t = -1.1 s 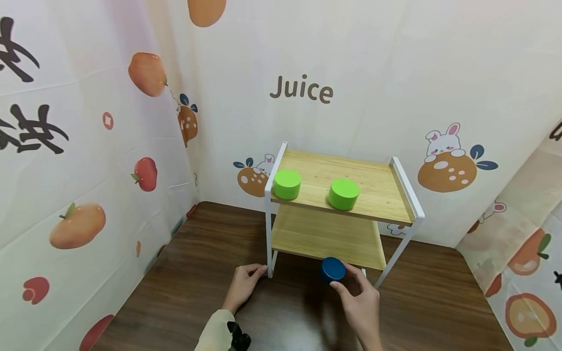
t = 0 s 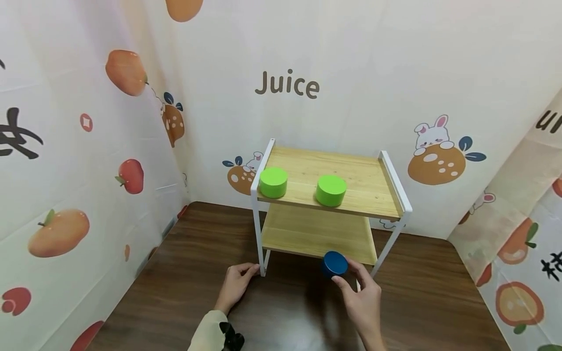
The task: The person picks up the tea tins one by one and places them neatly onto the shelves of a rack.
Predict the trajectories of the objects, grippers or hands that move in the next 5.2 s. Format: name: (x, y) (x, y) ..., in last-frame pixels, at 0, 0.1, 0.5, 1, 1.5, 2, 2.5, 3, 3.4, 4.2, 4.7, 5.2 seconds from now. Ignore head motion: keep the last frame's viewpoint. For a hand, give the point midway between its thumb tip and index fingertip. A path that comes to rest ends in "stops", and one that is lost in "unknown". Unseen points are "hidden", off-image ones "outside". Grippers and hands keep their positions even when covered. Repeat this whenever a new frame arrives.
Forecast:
round blue tea tin: (335, 264) (337, 263) (341, 261) (350, 252) (357, 244) (365, 236) (374, 225) (379, 214) (379, 204) (379, 194) stops
right hand: (339, 269) (341, 268) (347, 265) (357, 256) (364, 246) (373, 240) (384, 230) (387, 217) (388, 205) (388, 194) stops

